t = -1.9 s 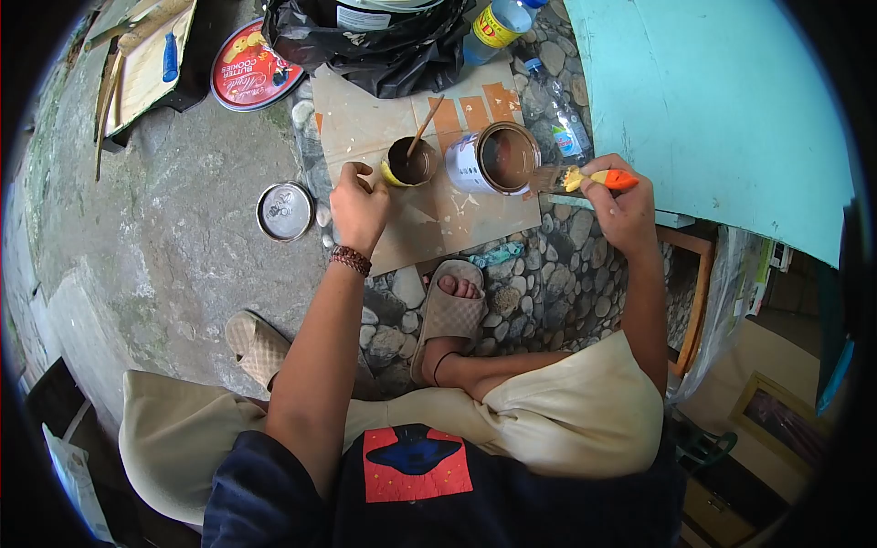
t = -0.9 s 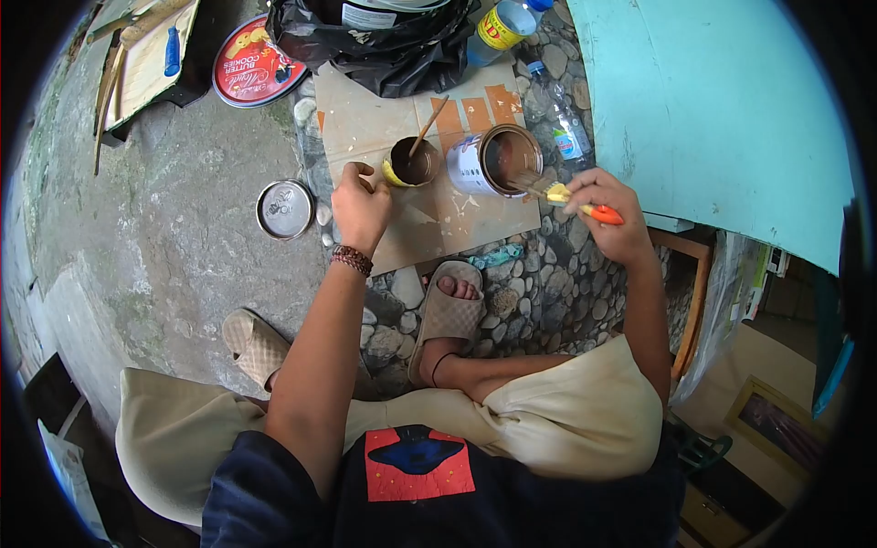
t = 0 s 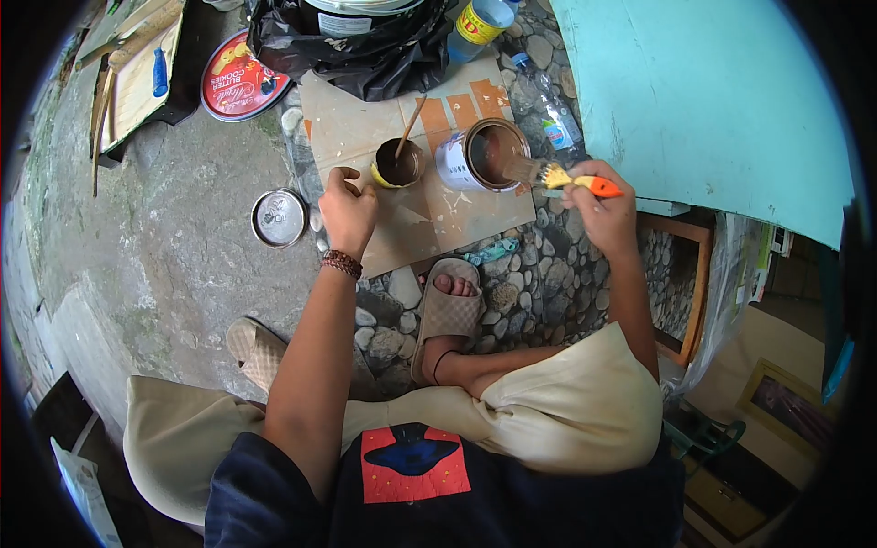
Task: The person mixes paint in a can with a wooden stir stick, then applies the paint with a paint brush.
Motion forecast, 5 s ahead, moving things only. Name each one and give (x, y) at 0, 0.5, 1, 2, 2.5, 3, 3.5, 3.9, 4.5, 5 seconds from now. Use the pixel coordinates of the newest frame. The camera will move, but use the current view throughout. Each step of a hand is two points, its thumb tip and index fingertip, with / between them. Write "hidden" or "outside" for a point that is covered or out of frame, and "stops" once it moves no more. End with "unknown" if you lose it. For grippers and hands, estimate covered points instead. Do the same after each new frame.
paint brush with yellow and orange handle: (559, 177) (572, 180) (547, 166) (548, 195) (570, 184) (552, 138) (388, 92) (235, 120) stops
wooden stir stick: (410, 127) (410, 127) (410, 127) (410, 127) (410, 127) (410, 127) (410, 127) (410, 127) (409, 134) (407, 148)
left hand: (364, 188)/(354, 177) (358, 188)/(346, 177) (359, 185)/(347, 174) (359, 185)/(349, 174) (357, 184)/(347, 173) (324, 176)/(312, 170) (438, 146)/(430, 130) (265, 127)/(275, 132) (241, 124)/(236, 126) (388, 193)/(365, 139)
right hand: (571, 185)/(570, 175) (582, 187)/(581, 178) (566, 185)/(562, 173) (575, 217)/(557, 211) (586, 187)/(583, 184) (620, 163)/(595, 147) (490, 102)/(456, 95) (393, 168)/(390, 146) (401, 111)/(414, 111) (406, 140)/(412, 138)

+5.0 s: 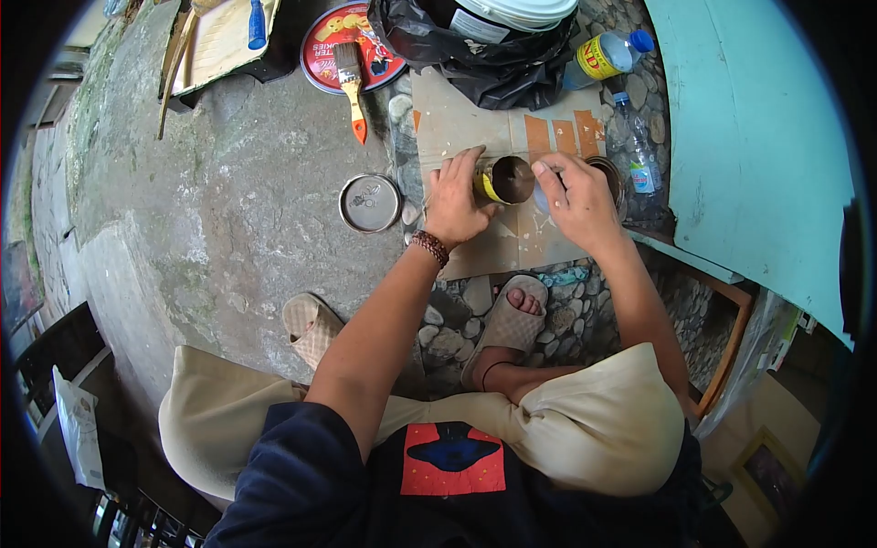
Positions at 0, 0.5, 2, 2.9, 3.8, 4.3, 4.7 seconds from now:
wooden stir stick: (532, 173) (510, 185) (540, 188) (527, 193) (530, 172) (530, 190) (542, 179)
left hand: (490, 204)/(480, 147) (501, 205)/(497, 154) stops
right hand: (539, 168)/(540, 165) (524, 184)/(523, 179) (553, 183)/(552, 178) (543, 182)/(539, 180) (540, 177)/(539, 170) (544, 179)/(541, 177) (551, 174)/(549, 173)

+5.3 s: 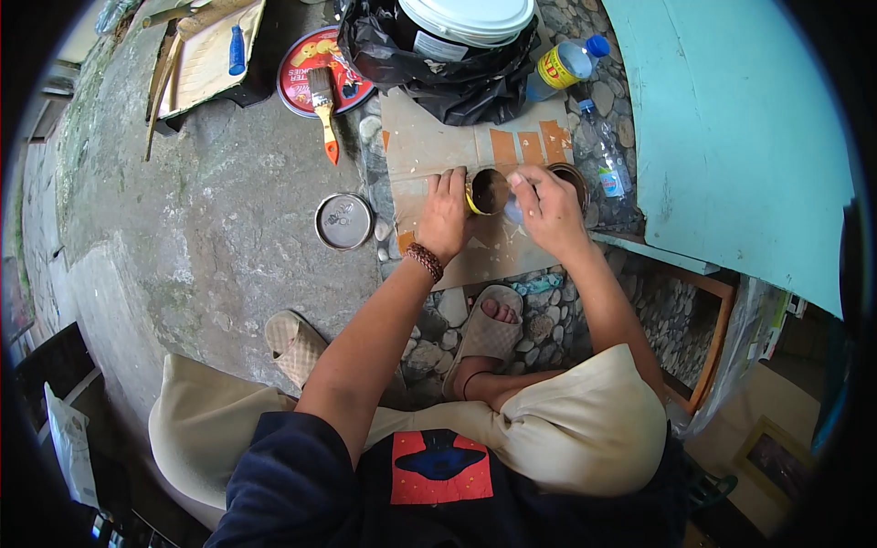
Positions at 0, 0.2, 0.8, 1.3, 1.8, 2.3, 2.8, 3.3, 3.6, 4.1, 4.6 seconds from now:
wooden stir stick: (506, 182) (496, 178) (501, 192) (503, 181) (502, 182) (500, 178) (496, 179) (504, 193) (527, 199) (486, 189) (479, 208)
right hand: (511, 182)/(510, 178) (511, 177)/(507, 175) (509, 187)/(507, 184) (513, 175)/(513, 174) (511, 182)/(508, 179) (513, 181)/(509, 181) (508, 175)/(506, 174) (532, 191)/(526, 190) (569, 201)/(558, 200) (502, 202)/(499, 191) (491, 198)/(491, 193)

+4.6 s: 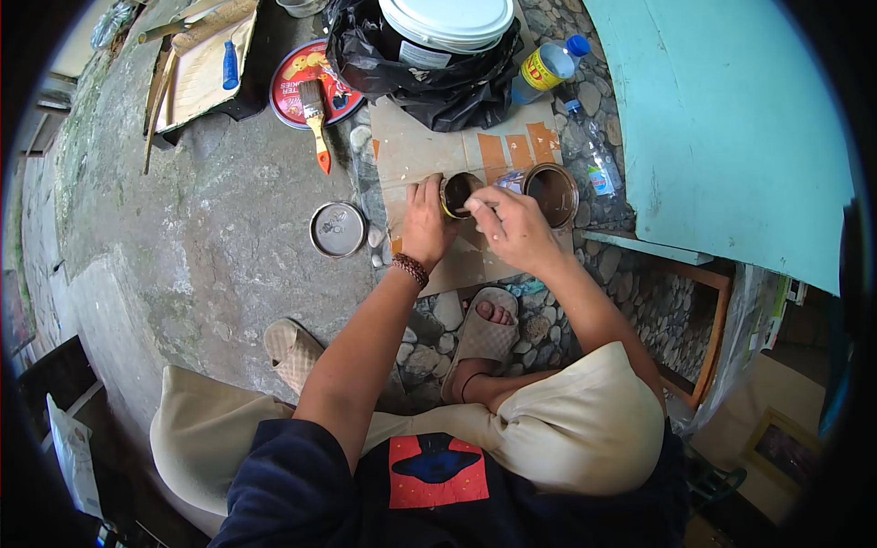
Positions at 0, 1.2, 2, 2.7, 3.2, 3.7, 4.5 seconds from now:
wooden stir stick: (466, 210) (476, 190) (476, 199) (474, 186) (462, 179) (475, 181) (475, 206)
right hand: (478, 200)/(478, 195) (483, 189)/(486, 184) (482, 192)/(483, 187) (481, 176)/(483, 174) (473, 184)/(474, 179) (485, 184)/(484, 180) (484, 198)/(483, 199)

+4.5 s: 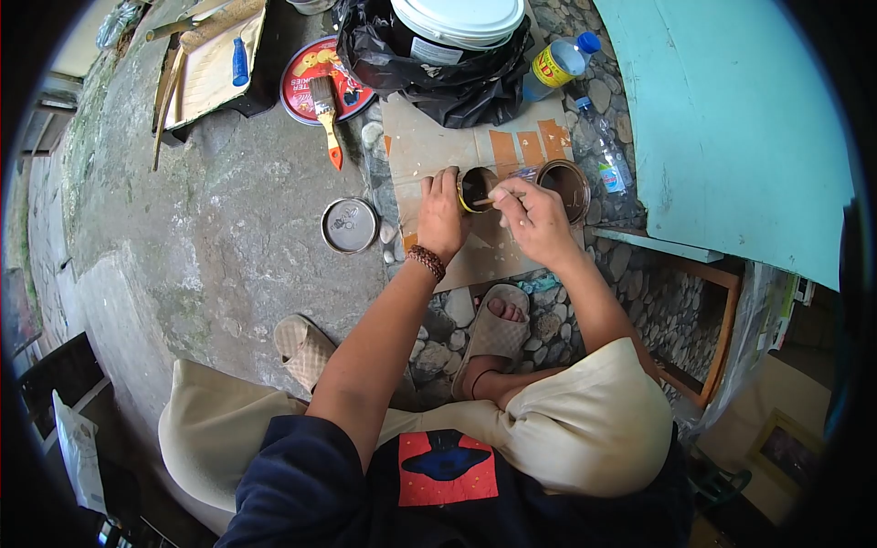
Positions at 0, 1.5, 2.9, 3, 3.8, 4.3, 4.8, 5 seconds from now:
wooden stir stick: (488, 201) (490, 176) (480, 190) (495, 180) (485, 198) (482, 197) (482, 194) (487, 187)
right hand: (497, 193)/(496, 195) (503, 170)/(501, 168) (497, 185)/(494, 188) (507, 173)/(507, 172) (495, 187)/(495, 187) (495, 183)/(495, 183) (493, 184)/(493, 185) (498, 178)/(500, 179)

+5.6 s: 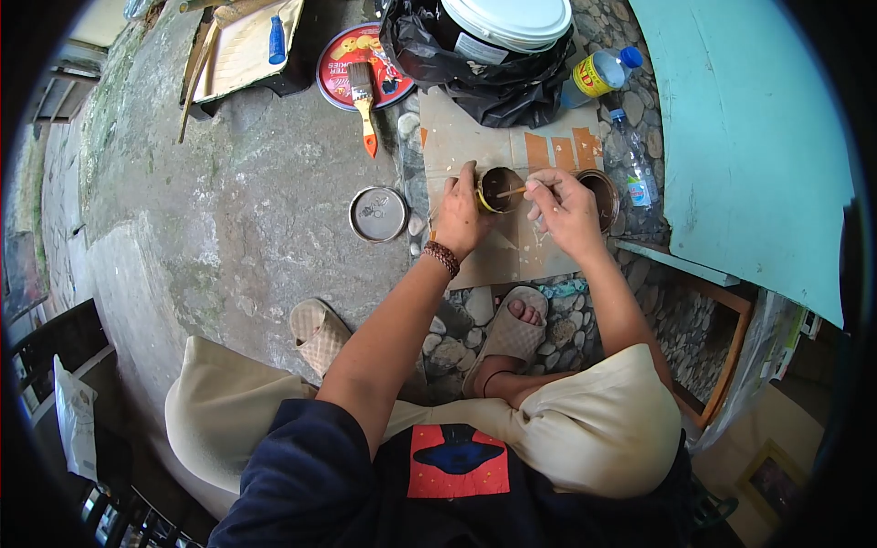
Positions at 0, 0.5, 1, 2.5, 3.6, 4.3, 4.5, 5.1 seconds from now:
wooden stir stick: (517, 190) (539, 179) stops
left hand: (493, 215)/(475, 164) (470, 171)/(477, 141) (505, 188)/(502, 164) (530, 186)/(530, 173) (437, 210)/(447, 183) (445, 221)/(448, 185) (448, 222)/(448, 181) (467, 214)/(472, 168)
right hand: (528, 182)/(529, 181) (549, 195)/(570, 145) (507, 259)/(506, 195) (581, 232)/(614, 155) (481, 277)/(496, 230) (496, 303)/(507, 262) (495, 286)/(512, 250) (556, 185)/(566, 190)

